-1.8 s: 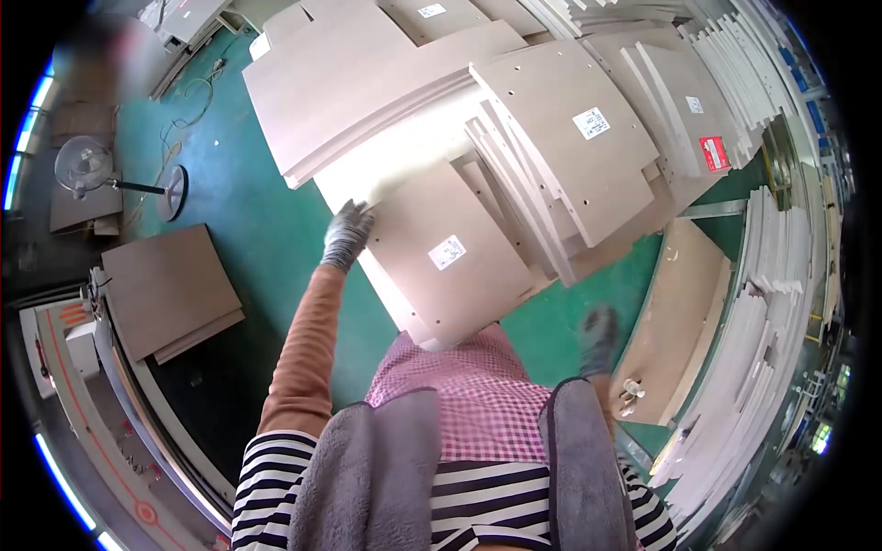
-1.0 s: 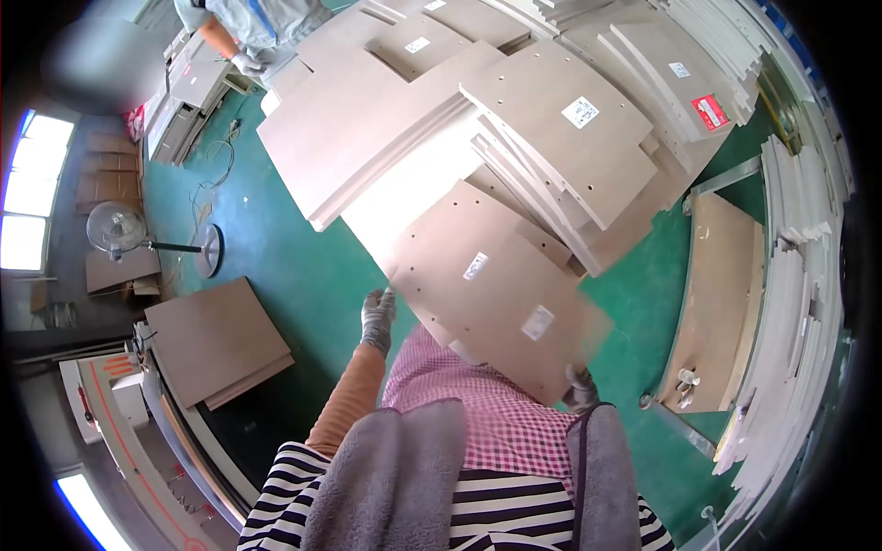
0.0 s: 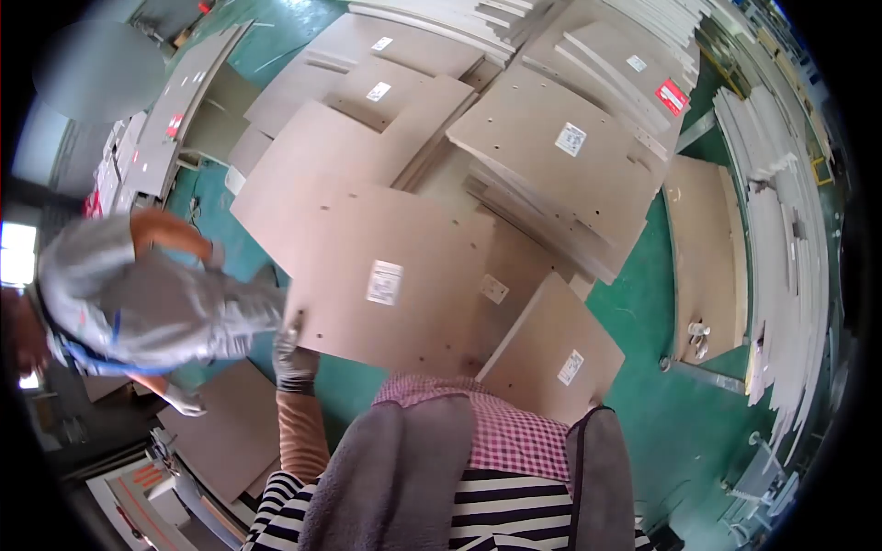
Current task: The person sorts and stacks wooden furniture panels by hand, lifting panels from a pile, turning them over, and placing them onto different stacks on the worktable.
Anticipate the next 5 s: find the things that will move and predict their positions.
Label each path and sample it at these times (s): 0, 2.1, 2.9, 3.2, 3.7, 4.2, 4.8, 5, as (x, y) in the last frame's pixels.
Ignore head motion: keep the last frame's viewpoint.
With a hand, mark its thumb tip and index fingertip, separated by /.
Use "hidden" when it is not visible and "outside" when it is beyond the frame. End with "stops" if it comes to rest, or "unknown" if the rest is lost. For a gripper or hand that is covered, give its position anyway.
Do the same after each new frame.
square drilled wooden panel with white label: (555, 358) (442, 77) (375, 90) (349, 96) (381, 100) (379, 90) stops
square drilled wooden panel with white label: (386, 282) (260, 96) (247, 134) (254, 130) (250, 125) (267, 101) (523, 129) (551, 131)
left hand: (290, 322)/(302, 301) (219, 150)/(229, 135) (214, 168)/(233, 150) (217, 171)/(234, 155) (219, 169)/(233, 155) (223, 164)/(237, 146) (412, 117)/(435, 115) (451, 112)/(469, 117)
right hand: (581, 382)/(582, 369) (460, 98)/(472, 96) (402, 76)/(408, 70) (323, 63)/(326, 53) (324, 85)/(335, 71) (313, 93)/(314, 91) (560, 334)/(562, 326) (535, 336)/(555, 333)

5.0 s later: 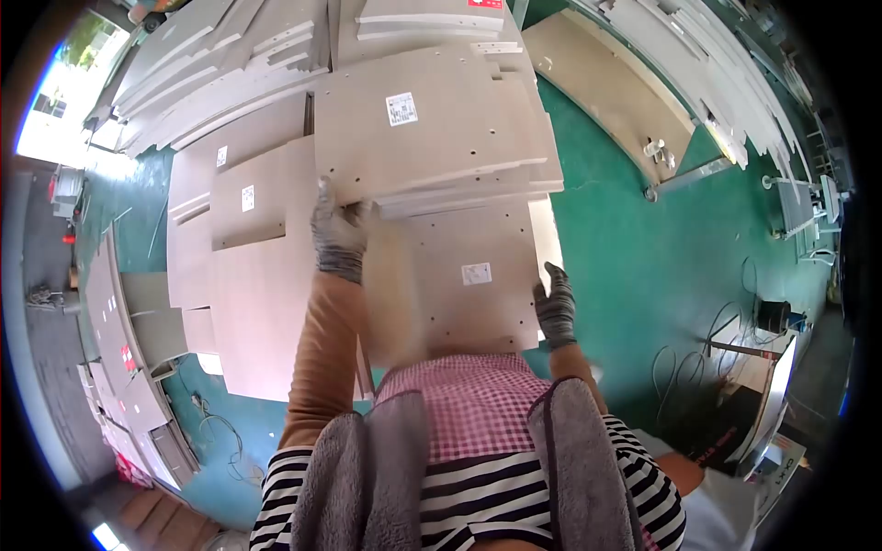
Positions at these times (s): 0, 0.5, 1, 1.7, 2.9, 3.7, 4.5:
square drilled wooden panel with white label: (475, 275) (491, 279) (605, 297) (426, 275) (241, 195) (216, 205) (239, 201)
left hand: (319, 179)/(337, 167) (386, 275)/(383, 272) (433, 357)/(417, 345) (371, 342)/(380, 314) (221, 328)/(202, 337) (231, 327)/(209, 335) (218, 234)/(209, 224)
right hand: (539, 283)/(551, 266) (540, 297)/(541, 285) (649, 322)/(645, 304) (513, 267)/(516, 237) (224, 149)/(228, 143) (244, 193)/(240, 159) (310, 249)/(346, 229)

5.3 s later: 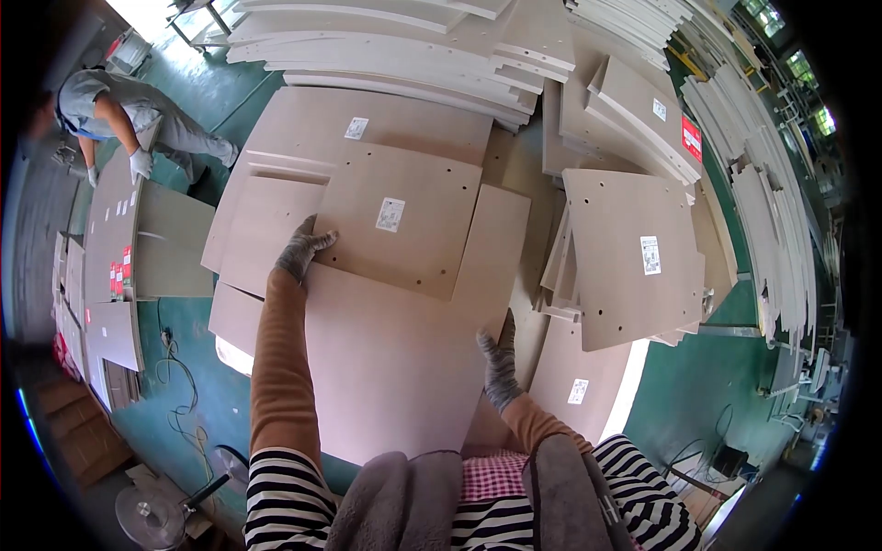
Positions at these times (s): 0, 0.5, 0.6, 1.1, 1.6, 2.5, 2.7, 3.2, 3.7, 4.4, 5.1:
square drilled wooden panel with white label: (638, 256) (638, 256) (638, 256) (638, 256) (638, 256) (481, 369) (429, 347) (438, 314) (417, 360) (386, 405) (383, 421)
notched wooden panel with white label: hidden hidden hidden hidden hidden (653, 262) (653, 262) (653, 262) (648, 261) (460, 224) (407, 225)
left hand: (339, 234)/(332, 215) (350, 250)/(335, 212) (375, 288)/(360, 251) unknown
right hand: (481, 331)/(507, 310) (482, 335)/(506, 309) (484, 340)/(511, 313) (598, 394)/(587, 386) (653, 341)/(610, 331) (589, 445)/(570, 421) (585, 454)/(570, 437) (669, 366)/(648, 362) (690, 320)/(689, 317) (552, 290)/(547, 289) (465, 282)/(468, 278)

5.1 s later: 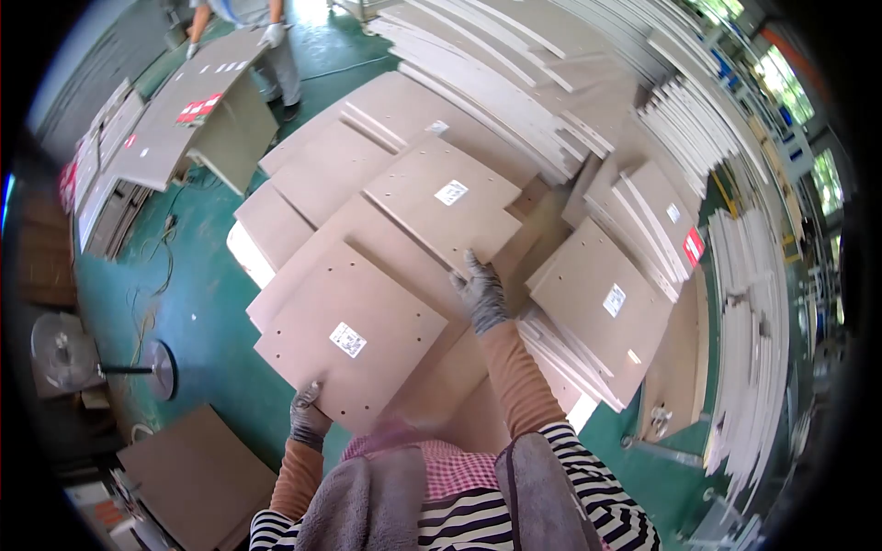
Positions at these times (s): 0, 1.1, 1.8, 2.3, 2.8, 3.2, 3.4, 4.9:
notched wooden panel with white label: (445, 201) (572, 382) (510, 413) stops
notched wooden panel with white label: (605, 302) (605, 302) (605, 302) (606, 304) (581, 312) (562, 318) (515, 265) (434, 190)
left hand: (318, 385)/(323, 369) (321, 387)/(329, 373) (323, 385)/(334, 372) (303, 375)/(318, 369) (482, 334)/(468, 305) (513, 338)/(514, 330) (466, 320)/(474, 309) (327, 307)/(308, 284)
right hand: (470, 250)/(472, 254) (607, 464)/(602, 443) (543, 471)/(533, 464) (649, 336)/(666, 332) unknown

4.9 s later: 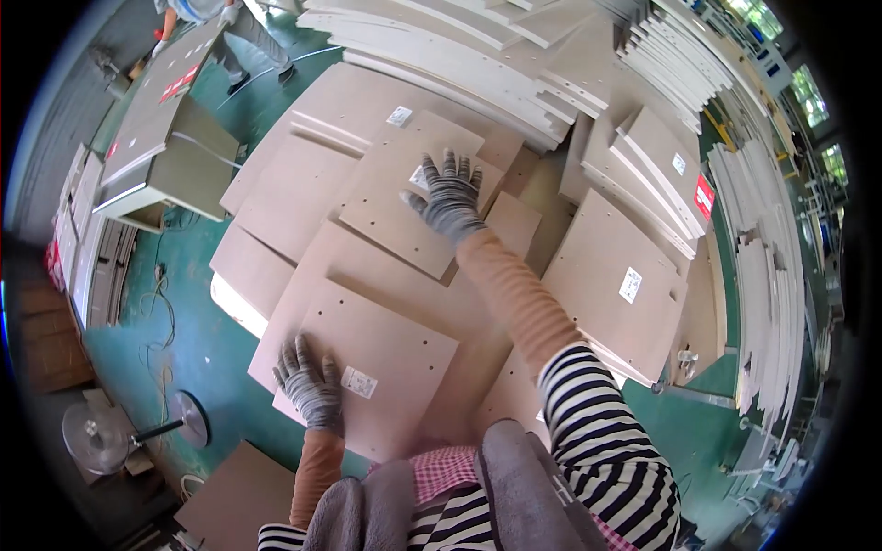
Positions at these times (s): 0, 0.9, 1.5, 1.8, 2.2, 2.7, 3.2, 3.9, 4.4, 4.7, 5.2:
square drilled wooden panel with white label: (367, 375) (367, 375) (367, 375) (367, 375) (363, 370) (361, 386) (353, 310) (426, 184) (422, 193) (427, 194) (419, 184)
notched wooden panel with white label: (413, 190) (421, 195) (427, 189) (473, 165) (641, 259) (628, 295) (635, 310) stops
left hand: (328, 359)/(300, 339) (325, 357)/(297, 337) (324, 355)/(296, 337) (323, 362)/(295, 341) (306, 408)/(267, 397) (286, 431)/(292, 414) (254, 356)/(258, 337) (339, 199)/(338, 179) (358, 184)/(349, 159) (398, 186)/(371, 155) (386, 178)/(366, 152)
right hand: (405, 197)/(430, 156) (443, 184)/(475, 141) (447, 132)/(464, 122) (531, 121)/(536, 99) (709, 292)/(697, 282) (683, 345)/(689, 350) (678, 384)/(679, 373) (624, 432)/(622, 427) (609, 447)/(611, 439) (570, 444)/(571, 438) (457, 438)/(471, 412)

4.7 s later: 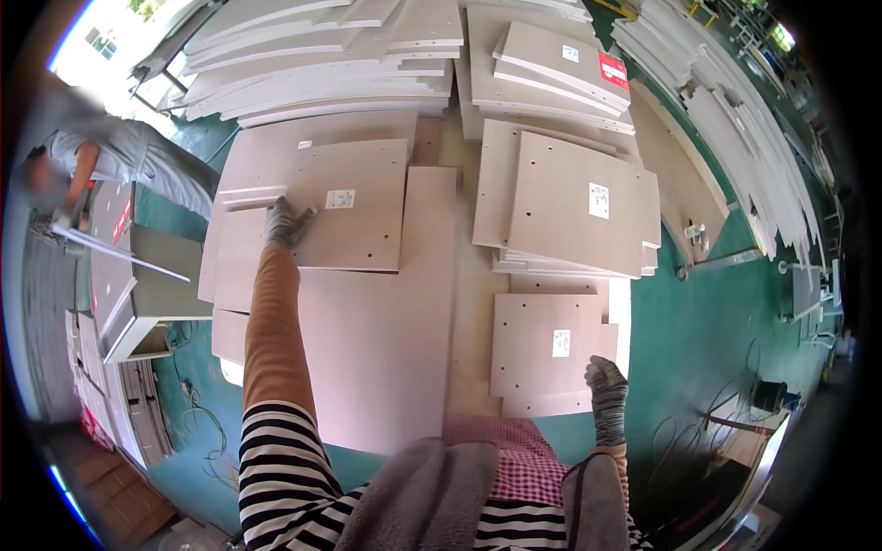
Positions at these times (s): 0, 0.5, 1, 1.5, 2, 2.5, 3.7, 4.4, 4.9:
square drilled wooden panel with white label: (347, 204) (341, 199) (345, 200) (354, 211) (354, 216) (359, 219) (338, 214) stops
large plain wooden panel: (365, 337) (365, 337) (365, 337) (351, 335) (341, 338) (348, 341) stops
left hand: (317, 210)/(287, 197) (310, 209)/(285, 196) (320, 169)/(307, 142) (354, 145)/(341, 151) (355, 157)/(344, 157) (360, 160)/(349, 151) (280, 245)/(277, 226) (277, 246)/(284, 235) (280, 247)/(286, 233)
right hand: (592, 367)/(591, 361) (468, 407)/(475, 378) (446, 406)/(450, 382) (439, 441)/(441, 424) (424, 426)/(440, 411) (432, 380)/(450, 368) (421, 300)/(448, 282) stops

